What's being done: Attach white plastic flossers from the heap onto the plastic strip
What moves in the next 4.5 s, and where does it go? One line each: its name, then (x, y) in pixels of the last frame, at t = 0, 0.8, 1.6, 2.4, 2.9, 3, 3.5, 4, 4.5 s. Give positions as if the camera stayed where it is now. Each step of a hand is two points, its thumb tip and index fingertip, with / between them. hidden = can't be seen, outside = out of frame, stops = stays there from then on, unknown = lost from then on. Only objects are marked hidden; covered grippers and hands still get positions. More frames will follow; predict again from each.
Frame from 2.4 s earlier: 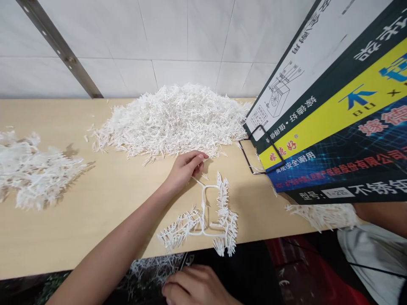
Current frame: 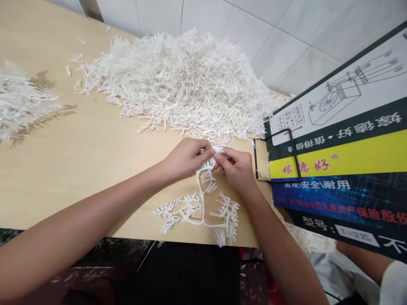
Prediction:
left hand: (213, 150)/(211, 160) (216, 161)/(204, 165) (223, 157)/(212, 165) (221, 155)/(215, 163) (212, 159)/(208, 166) (213, 160)/(208, 168) (218, 160)/(211, 169) (221, 162)/(208, 171) (220, 162)/(204, 171)
right hand: (214, 154)/(217, 166) (236, 139)/(233, 148) (224, 143)/(222, 159) (227, 143)/(223, 157) (235, 138)/(234, 156) (224, 144)/(219, 147) (209, 158)/(206, 147) (221, 147)/(206, 154) (235, 137)/(224, 140)

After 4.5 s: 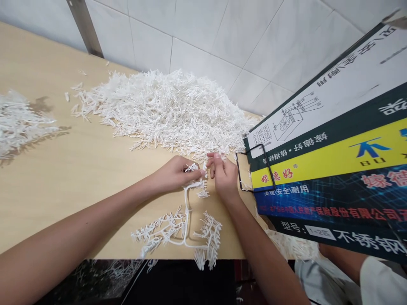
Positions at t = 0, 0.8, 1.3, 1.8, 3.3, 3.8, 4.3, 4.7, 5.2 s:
white branched plastic strip with flossers: (186, 220) (194, 212) (190, 212) (198, 215) (186, 220) (183, 219) (181, 221) (181, 221) (178, 226)
left hand: (205, 175)/(191, 183) (207, 180)/(201, 174) (203, 168)/(201, 172) (212, 177)/(203, 180) (199, 172)/(191, 181) (201, 174)/(195, 182) (199, 174)/(198, 181) (197, 174)/(196, 181) (198, 181)/(198, 188)
right hand: (217, 153)/(209, 155) (209, 165)/(211, 165) (208, 168)/(211, 155) (210, 165)/(216, 167) (217, 154)/(211, 153) (212, 159)/(209, 169) (206, 163)/(206, 175) (217, 155)/(212, 150) (233, 150)/(222, 161)

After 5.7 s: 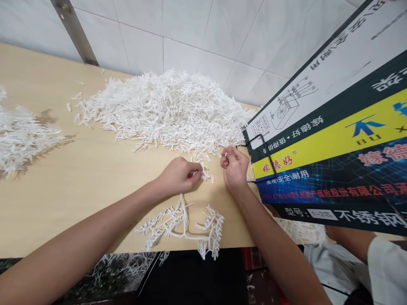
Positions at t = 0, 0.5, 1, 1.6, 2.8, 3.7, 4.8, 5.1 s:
white branched plastic strip with flossers: (184, 218) (195, 204) (212, 200) (215, 197) (212, 201) (220, 209) (219, 182) (209, 197)
left hand: (200, 175)/(201, 181) (189, 151)/(188, 161) (197, 161)/(202, 159) (188, 141)/(200, 158) (207, 172)/(190, 182) (208, 172)/(200, 183) (177, 144)/(182, 154) (189, 151)/(195, 135)
right hand: (226, 145)/(221, 156) (217, 161)/(213, 176) (198, 175)/(203, 182) (208, 166)/(209, 175) (203, 173)/(202, 180) (215, 169)/(222, 178) (229, 150)/(228, 162) (206, 160)/(200, 165)

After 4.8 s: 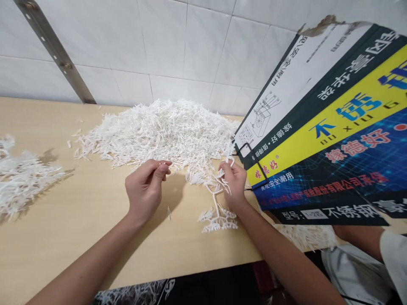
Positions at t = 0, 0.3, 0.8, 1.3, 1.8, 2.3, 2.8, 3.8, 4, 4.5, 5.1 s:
white branched plastic strip with flossers: (214, 195) (204, 212) (207, 213) (206, 210) (209, 212) (205, 196) (225, 190) (302, 219) (377, 268) hidden outside
left hand: (168, 165)/(174, 173) (181, 170)/(185, 153) (199, 186)/(196, 193) (192, 180)/(194, 188) (197, 182)/(189, 193) (180, 168)/(178, 178) (176, 164)/(181, 155) (196, 190)/(202, 170) (212, 214)/(218, 195) (233, 193)/(234, 180) (232, 271)/(233, 273)
right hand: (220, 162)/(221, 174) (197, 176)/(193, 181) (192, 178)/(199, 182) (196, 174)/(200, 182) (196, 180)/(198, 185) (210, 164)/(214, 170) (231, 164)/(232, 165) (324, 185)/(306, 189) outside/(399, 231) unknown

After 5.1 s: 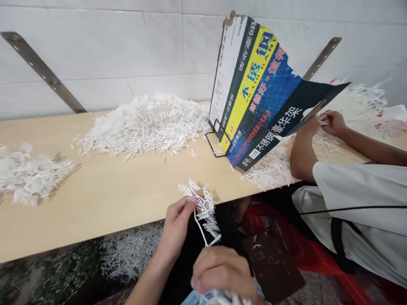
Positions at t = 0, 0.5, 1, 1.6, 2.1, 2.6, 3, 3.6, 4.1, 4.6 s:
white branched plastic strip with flossers: (205, 227) (166, 223) (167, 224) (202, 230) (199, 226) (194, 224) (181, 223) (163, 216) (179, 202) (189, 195)
left hand: (197, 195)/(202, 200) (150, 178)/(152, 188) (167, 197)/(168, 210) (178, 236)/(181, 240) (186, 242)/(190, 231) (179, 236)/(190, 217) (171, 230)/(182, 218) (150, 209)/(146, 204) (172, 187)/(175, 194) (171, 187)/(180, 188)
right hand: outside/(192, 298) (219, 267)/(201, 262) (173, 235)/(169, 231) (211, 224)/(205, 237) (207, 219)/(207, 228) (191, 232)/(192, 245) (188, 229)/(182, 229) (168, 274)/(160, 231) (177, 207)/(171, 190) (201, 164)/(195, 159)

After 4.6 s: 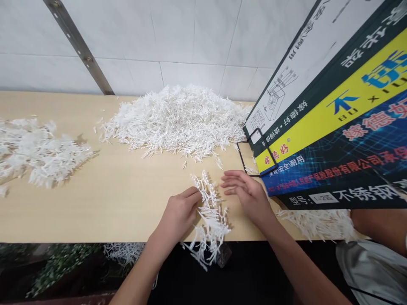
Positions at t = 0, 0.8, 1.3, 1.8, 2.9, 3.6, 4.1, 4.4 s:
left hand: (188, 203)/(199, 208) (195, 193)/(196, 190) (192, 199)/(199, 202) (191, 198)/(203, 190) (187, 202)/(205, 185) (188, 201)/(207, 187) (188, 200)/(206, 185) (189, 201)/(202, 190)
right hand: (231, 185)/(225, 176) (204, 169)/(205, 164) (213, 156)/(206, 156) (200, 181)/(203, 181) (204, 181)/(197, 172) (203, 187)/(195, 183) (203, 182)/(194, 185) (201, 169)/(198, 179)

